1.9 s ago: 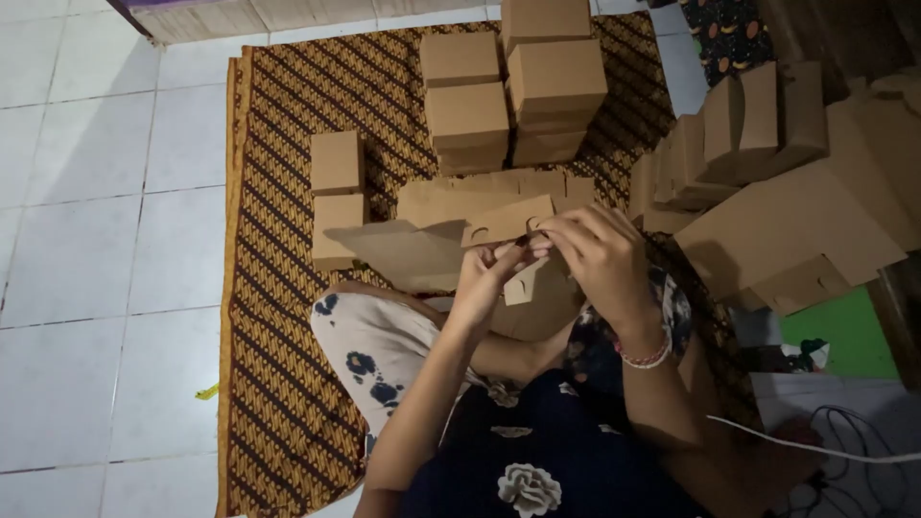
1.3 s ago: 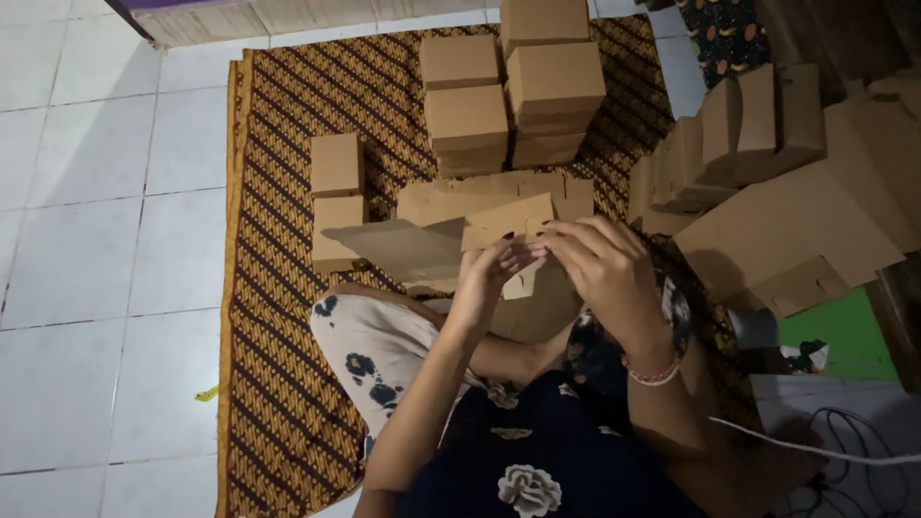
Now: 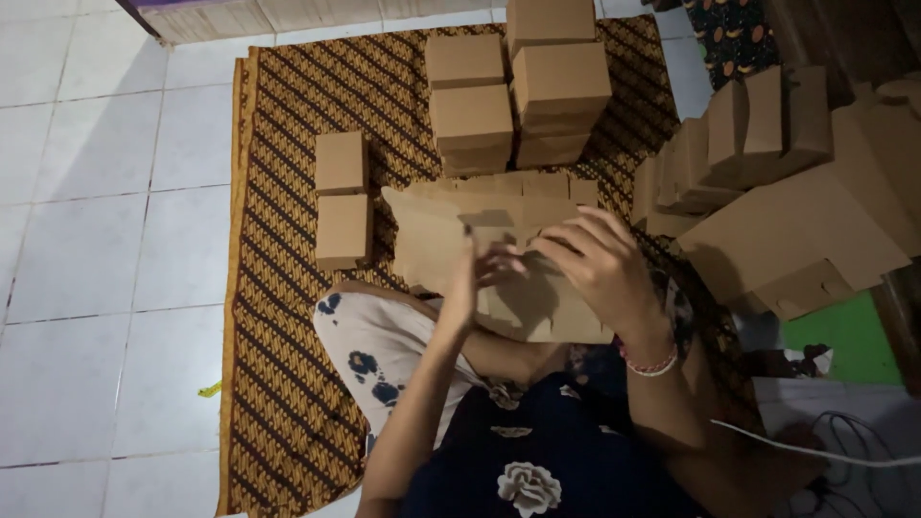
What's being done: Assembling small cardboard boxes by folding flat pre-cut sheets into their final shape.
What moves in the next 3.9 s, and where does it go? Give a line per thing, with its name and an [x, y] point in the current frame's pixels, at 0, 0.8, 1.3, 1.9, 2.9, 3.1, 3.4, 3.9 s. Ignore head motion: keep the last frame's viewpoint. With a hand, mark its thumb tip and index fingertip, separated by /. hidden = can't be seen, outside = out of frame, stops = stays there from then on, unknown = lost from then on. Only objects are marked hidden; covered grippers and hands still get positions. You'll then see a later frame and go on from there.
left hand: [467, 234]/[518, 249] [467, 248]/[471, 243] [501, 247]/[491, 234] [504, 261]/[497, 249] [476, 278]/[493, 257] [502, 269]/[514, 255] [516, 263]/[520, 256] [517, 259]/[527, 251]
right hand: [546, 244]/[538, 243] [548, 243]/[540, 247] [547, 224]/[547, 222] [539, 230]/[538, 227] [543, 234]/[541, 234] stops

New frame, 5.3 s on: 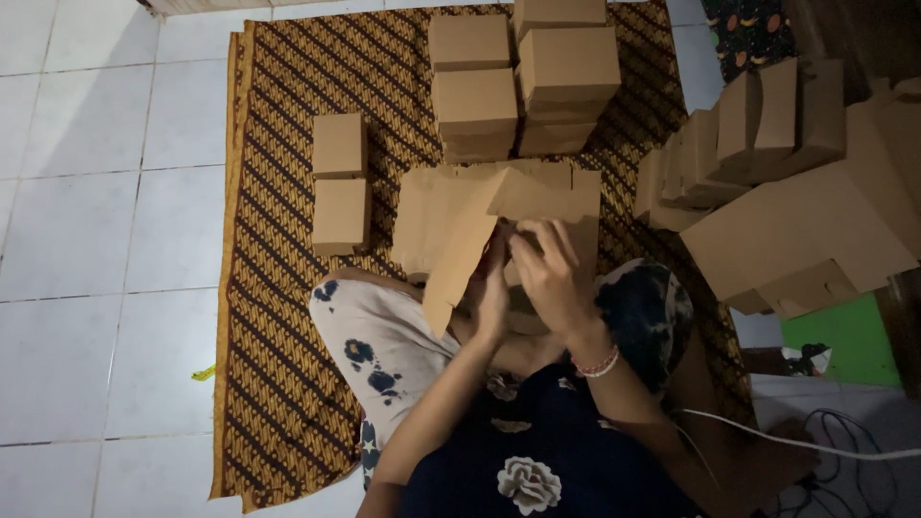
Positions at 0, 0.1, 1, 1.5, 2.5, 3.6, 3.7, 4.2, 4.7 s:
brown pre-cut cardboard box sheet: [489, 242] [482, 244] [466, 240] [514, 265] [519, 265] [509, 243] [509, 243] [502, 242] [493, 245]
left hand: [512, 234]/[511, 230] [515, 243]/[503, 237] [521, 262]/[512, 258] [503, 246]/[510, 243] [504, 239]/[501, 226] [525, 248]/[526, 227] [523, 248]/[524, 227] [525, 243]/[518, 219] [525, 247]/[516, 219]
right hand: [514, 241]/[513, 243] [511, 245]/[513, 245] [480, 266]/[487, 270] [546, 229]/[547, 229] [554, 222]/[559, 224] [554, 224]/[561, 230] [552, 225]/[559, 229] [542, 230]/[546, 232] [547, 228]/[545, 227]

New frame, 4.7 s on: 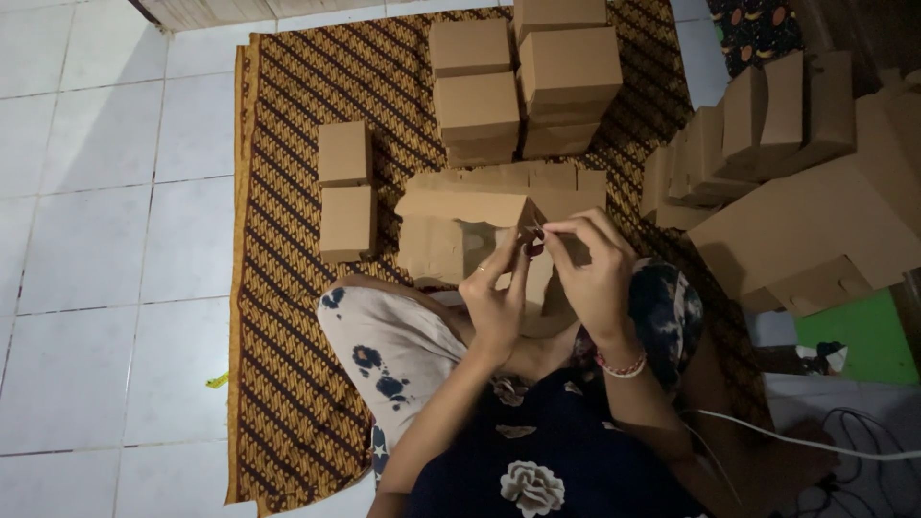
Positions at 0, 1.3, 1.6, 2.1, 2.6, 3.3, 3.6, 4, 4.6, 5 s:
brown pre-cut cardboard box sheet: [492, 248] [491, 257] [514, 259] [517, 242] [511, 232] [505, 256] [505, 271] [502, 275] [502, 278] [505, 283]
left hand: [524, 248]/[515, 221] [545, 267]/[545, 234] [467, 264]/[455, 241] [454, 265]/[416, 233] [434, 256]/[423, 223] [457, 276]/[459, 228] [473, 278]/[448, 228] [457, 262]/[437, 220] [475, 263]/[446, 220] [485, 271]/[461, 221]
right hand: [545, 229]/[543, 229] [570, 224]/[569, 227] [606, 214]/[607, 217] [617, 215]/[618, 225] [595, 221]/[608, 208] [515, 239]/[509, 204] [525, 238]/[504, 219] [528, 245]/[505, 237] [504, 259]/[506, 249] [504, 254]/[502, 247]

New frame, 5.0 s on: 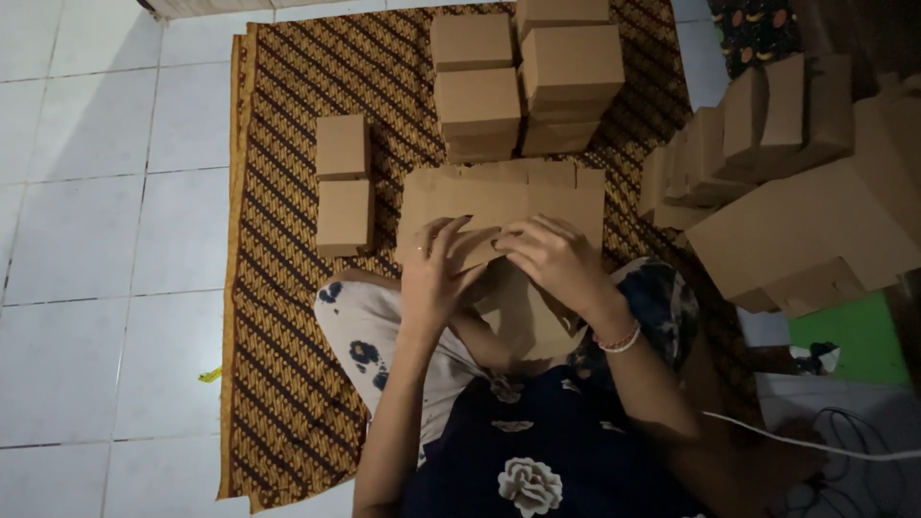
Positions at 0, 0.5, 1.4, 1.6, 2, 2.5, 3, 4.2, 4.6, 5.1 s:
brown pre-cut cardboard box sheet: [507, 281] [504, 270] [506, 266] [508, 267] [508, 267] [507, 267] [508, 267] [490, 257] [484, 251] [481, 245]
left hand: [486, 268]/[463, 218] [500, 270]/[472, 267] [500, 262]/[509, 264] [500, 260]/[513, 270] [500, 252]/[513, 264] [497, 249]/[512, 260] [496, 252]/[510, 257] [485, 245]/[485, 242] [481, 245]/[481, 255] [476, 241]/[477, 269]
right hand: [506, 251]/[503, 244] [506, 240]/[508, 241] [513, 234]/[515, 236] [515, 235]/[517, 235] [512, 236]/[515, 235] [513, 236]/[517, 237] [514, 238]/[517, 238] [525, 243]/[511, 244] [524, 247]/[501, 246] [513, 261]/[518, 252]

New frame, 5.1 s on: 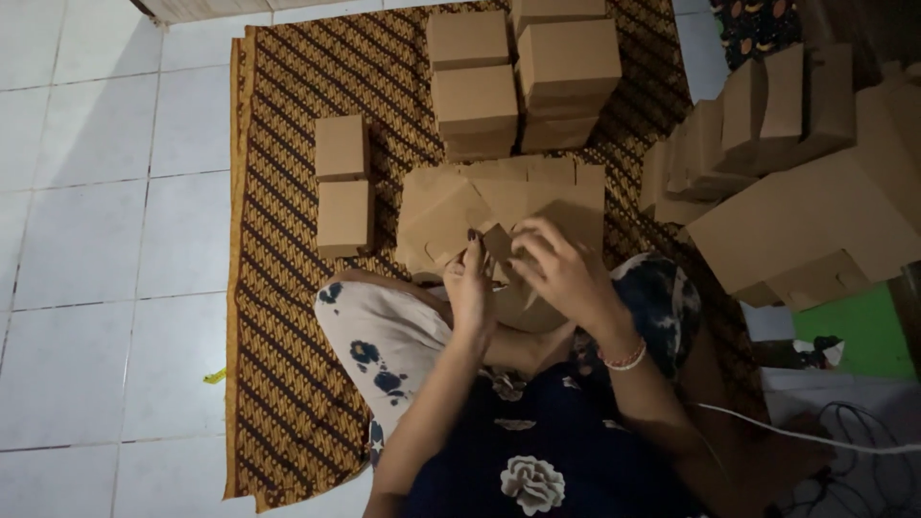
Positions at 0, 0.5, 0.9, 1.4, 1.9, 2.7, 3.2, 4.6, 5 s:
brown pre-cut cardboard box sheet: [482, 245] [481, 245] [481, 248] [505, 267] [513, 270] [500, 281] [501, 278] [500, 256] [518, 253]
left hand: [477, 240]/[478, 269] [469, 240]/[470, 273] [459, 235]/[457, 240] [521, 260]/[515, 249] [549, 282]/[546, 275] [529, 258]/[528, 258] [529, 261]/[527, 261] [488, 237]/[481, 248] [484, 246]/[487, 240]
right hand: [514, 261]/[519, 251] [522, 274]/[540, 270] [529, 245]/[539, 252] [537, 231]/[548, 229] [542, 235]/[555, 245] [515, 239]/[534, 235] [523, 245]/[541, 238] [559, 243]/[559, 212] [556, 242]/[580, 191]

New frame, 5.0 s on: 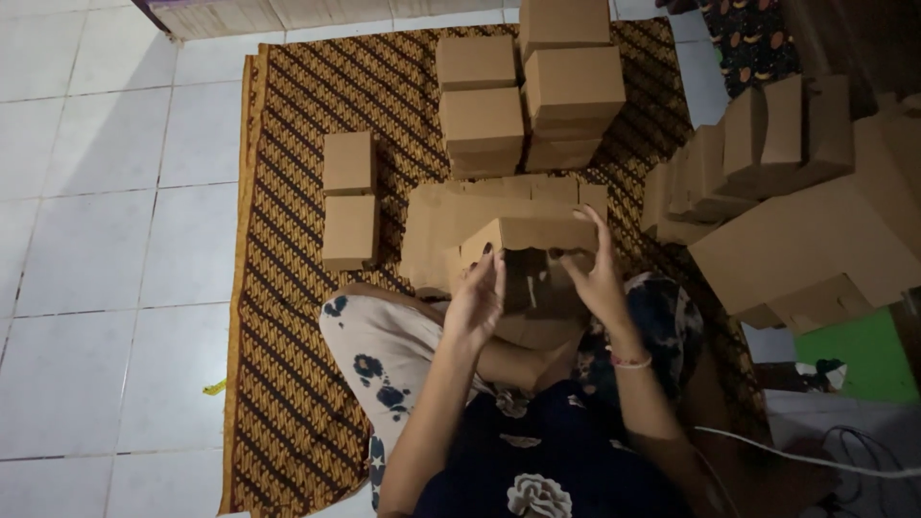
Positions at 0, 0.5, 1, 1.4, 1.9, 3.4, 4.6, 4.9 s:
brown pre-cut cardboard box sheet: [521, 266] [532, 279] [533, 247] [524, 242] [519, 249] [498, 271] [482, 280] [482, 276]
left hand: [487, 258]/[490, 253] [452, 249]/[492, 245] [394, 260]/[407, 235] [449, 271]/[460, 258] [443, 291]/[451, 274] [414, 275]/[443, 230] [400, 257]/[414, 230] [416, 249]/[411, 226]
right hand: [559, 256]/[583, 206] [604, 246]/[609, 196] [613, 236]/[634, 190] [609, 246]/[639, 190] [605, 250]/[630, 197] [589, 276]/[590, 231] [552, 283]/[518, 255] [550, 285]/[512, 250]

